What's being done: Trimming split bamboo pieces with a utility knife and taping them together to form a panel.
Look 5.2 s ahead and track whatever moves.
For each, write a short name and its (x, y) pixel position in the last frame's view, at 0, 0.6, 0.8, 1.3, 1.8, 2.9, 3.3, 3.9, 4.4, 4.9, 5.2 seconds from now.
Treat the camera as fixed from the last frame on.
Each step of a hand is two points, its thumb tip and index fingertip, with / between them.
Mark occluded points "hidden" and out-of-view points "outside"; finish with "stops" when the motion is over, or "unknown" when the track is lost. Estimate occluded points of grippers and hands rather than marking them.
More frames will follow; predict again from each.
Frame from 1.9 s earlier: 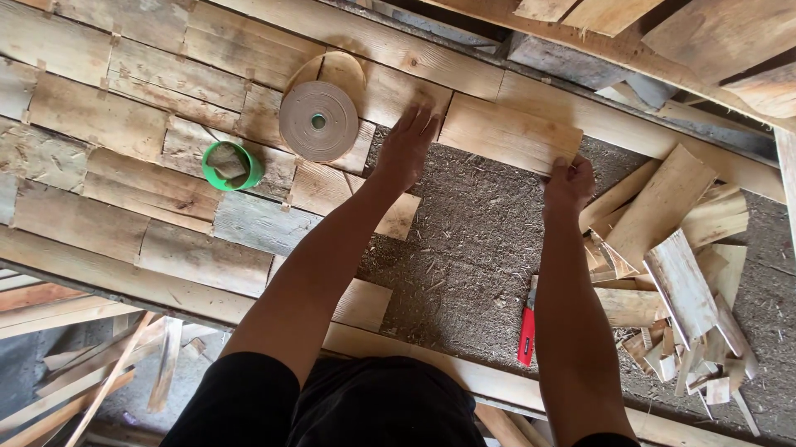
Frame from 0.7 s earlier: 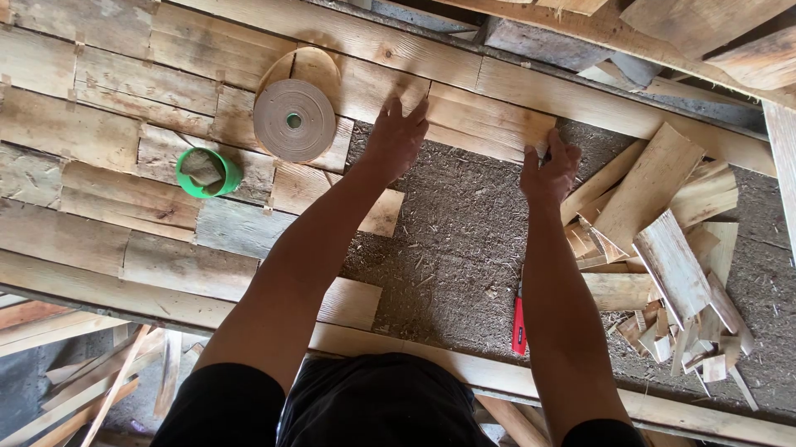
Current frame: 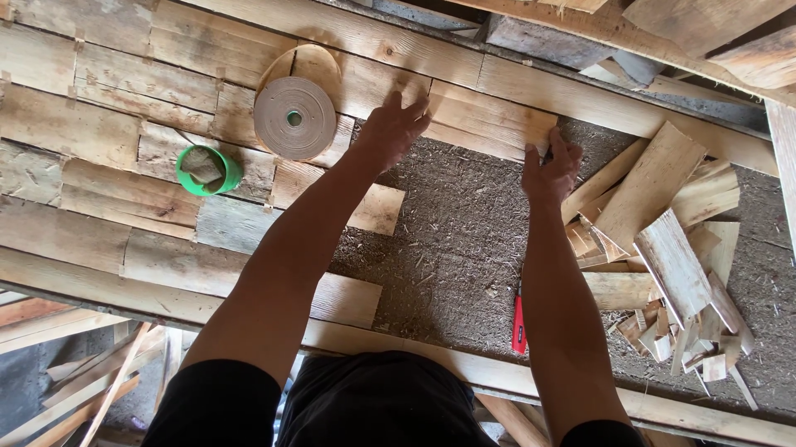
wide tan bamboo piece: (649, 185) (649, 185) (649, 185) (649, 185) (672, 194) (454, 219) (421, 183) (414, 171) stops
left hand: (403, 133)/(429, 109) (406, 144)/(426, 109) (410, 140)/(426, 110) (410, 138)/(423, 112) (404, 141)/(420, 111) (400, 201)/(404, 193) (362, 190)/(359, 180) (367, 206)/(351, 178) (366, 202)/(350, 174) stops
right hand: (528, 149)/(554, 131) (527, 143)/(555, 122) (531, 147)/(556, 122) (578, 195)/(631, 179) (664, 241)/(668, 237) (511, 233)/(509, 223) (477, 210)/(483, 204) (469, 193)/(474, 189) (465, 191)/(473, 186) (466, 187)/(471, 184) (472, 189)/(474, 182)

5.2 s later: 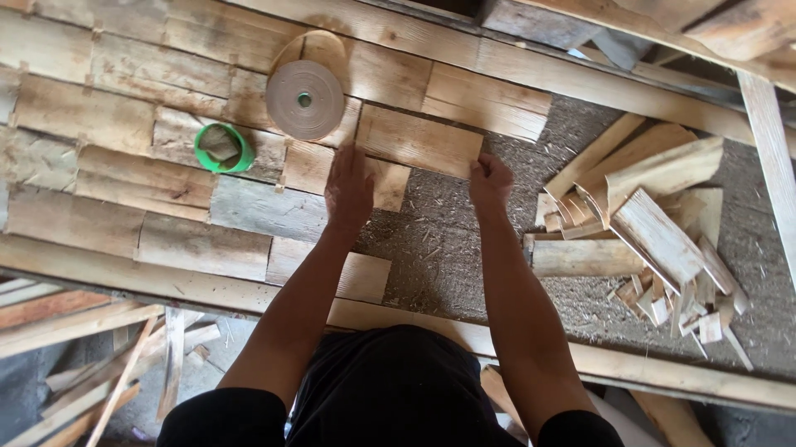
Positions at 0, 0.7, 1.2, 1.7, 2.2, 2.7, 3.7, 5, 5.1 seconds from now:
wide tan bamboo piece: (419, 140) (708, 205) (706, 254) stops
long light-brown bamboo piece: (634, 153) (634, 153) (634, 153) (646, 161) (648, 162) (649, 161) (667, 224) (458, 201) (458, 201)
curved pale bamboo piece: (664, 170) (664, 170) (685, 174) (693, 169) stops
whitish bamboo piece with brown edge: (657, 240) (657, 240) (657, 240) (657, 240) (674, 258) (672, 256) hidden (632, 280) (632, 280)
left hand: (374, 176)/(359, 147) (377, 174)/(365, 150) (380, 172)/(366, 153) (381, 174)/(367, 152) (378, 174)/(366, 151) (380, 173)/(367, 152) (404, 183)/(391, 161) (440, 231)/(431, 226) (439, 233)/(426, 218)
right hand: (474, 162)/(476, 157) (656, 251)/(656, 243) (572, 181)/(578, 159) (601, 202)/(605, 188) (599, 211)/(647, 194) (618, 228)/(626, 188) (649, 297)/(640, 294) (471, 256)/(476, 245) (480, 258)/(487, 247)

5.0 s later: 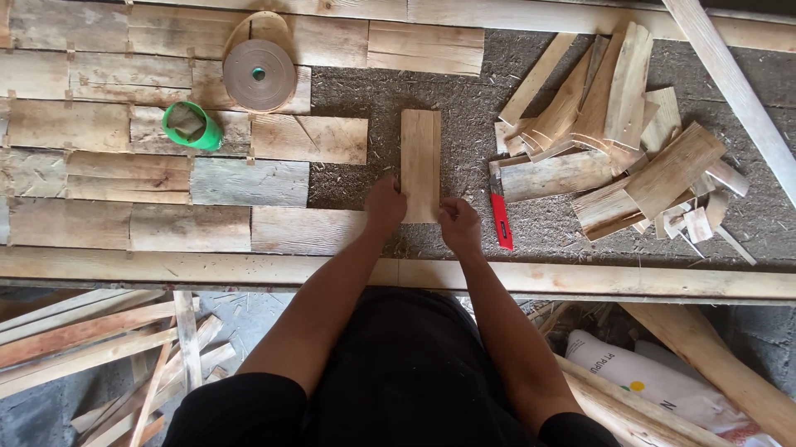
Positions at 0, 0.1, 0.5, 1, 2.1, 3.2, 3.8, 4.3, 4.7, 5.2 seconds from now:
red utility knife: (500, 214) (500, 214) (494, 208) (473, 192) (417, 126) (455, 207) (491, 201) (488, 221) stops
left hand: (407, 194)/(398, 192) (406, 196)/(392, 184) (412, 224)/(415, 183) (416, 217)/(418, 180) (417, 216)/(411, 169) (415, 213)/(415, 175) (403, 207)/(400, 202) (413, 206)/(407, 205) (411, 199)/(399, 198) (424, 207)/(422, 210)
right hand: (440, 211)/(445, 202) (449, 211)/(454, 200) (486, 224)/(506, 206) (472, 202)/(477, 196) (424, 162)/(426, 120) (459, 231)/(452, 201) (473, 224)/(487, 195) (444, 212)/(455, 206) (442, 223)/(452, 216) (446, 215)/(447, 214)

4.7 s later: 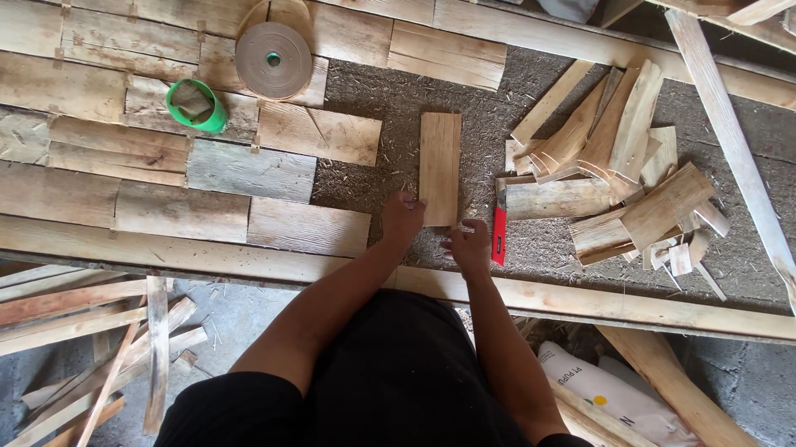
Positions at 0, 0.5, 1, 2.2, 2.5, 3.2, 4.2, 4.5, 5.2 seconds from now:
long light-brown bamboo piece: (439, 169) (446, 166) (450, 138) (387, 83) (387, 83) (388, 82) (388, 83) (388, 83) (376, 72)
red utility knife: (499, 230) (499, 230) hidden hidden hidden hidden hidden hidden (498, 195)
left hand: (424, 201)/(410, 198) (435, 210)/(432, 212) (355, 141)/(358, 138) (342, 115)/(336, 94) (343, 116)/(338, 96) (344, 113)/(337, 95) (344, 106)/(338, 95) (342, 105)/(337, 93) (296, 74)/(280, 52)
right hand: (453, 228)/(462, 221) (457, 220)/(457, 219) (484, 191)/(486, 189) (444, 98)/(448, 94) (443, 99)/(447, 94) (440, 99)/(446, 95) (442, 110)/(448, 96) (447, 112)/(452, 97) (463, 208)/(464, 197)

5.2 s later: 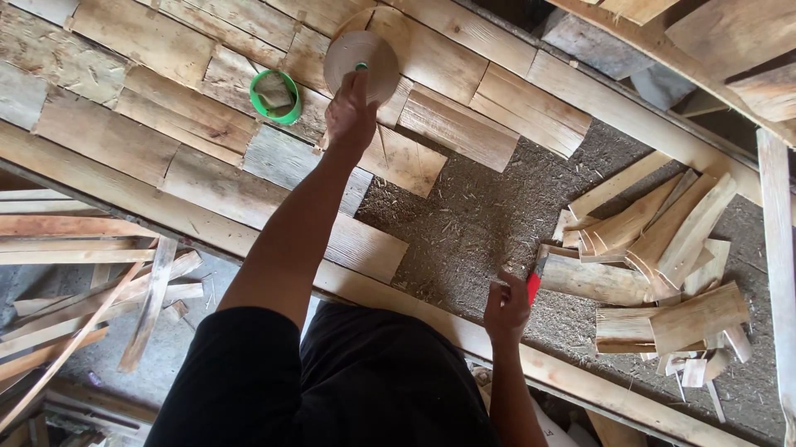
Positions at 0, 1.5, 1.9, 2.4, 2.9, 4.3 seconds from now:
red utility knife: (534, 284) (521, 273) (452, 220) (380, 196) (376, 190) (500, 275)
short strip of brown tape: hidden hidden hidden (345, 190) (345, 191) (375, 272)
left hand: (376, 100)/(368, 75) (325, 101)/(327, 83) (361, 143)/(359, 142) (354, 171)/(363, 161) (355, 182)/(364, 163) (379, 273)/(374, 258)
right hand: (495, 285)/(500, 274) (520, 282)/(529, 268) (452, 237)/(458, 212) (397, 205)/(388, 187) (400, 205)/(385, 183) (388, 284)/(384, 266)

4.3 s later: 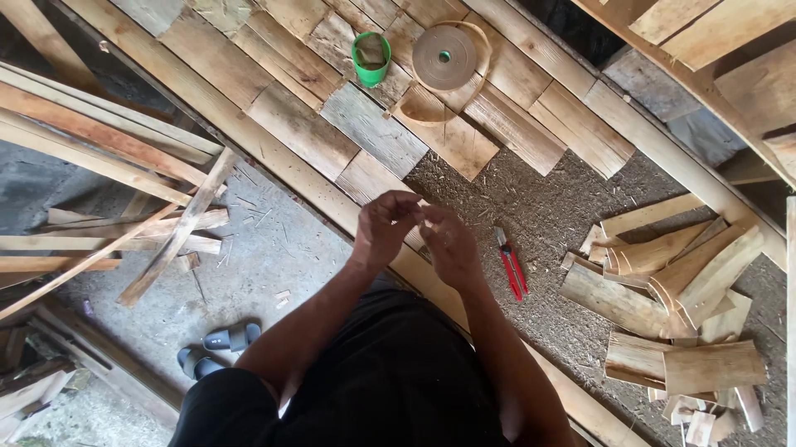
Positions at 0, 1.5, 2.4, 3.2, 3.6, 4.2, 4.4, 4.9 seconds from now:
red utility knife: (511, 267) (511, 267) (511, 267) (511, 267) (511, 267) (522, 255) (506, 221) (393, 148)
short strip of brown tape: (417, 215) (417, 213) (374, 162) (403, 166) (390, 151) (379, 147) (379, 153) (375, 156)
left hand: (420, 216)/(420, 201) (415, 202)/(413, 191) (352, 124)/(353, 121) (401, 157)/(406, 147) (392, 153)/(395, 133) (378, 149)/(387, 129) (376, 151)/(388, 132) (371, 153)/(390, 134)
right hand: (426, 228)/(426, 214) (427, 223)/(434, 200) (378, 181)/(373, 186) (403, 166)/(400, 174) (485, 223)/(497, 213) (520, 265)/(531, 264) (505, 232)/(510, 233) (411, 170)/(412, 159)

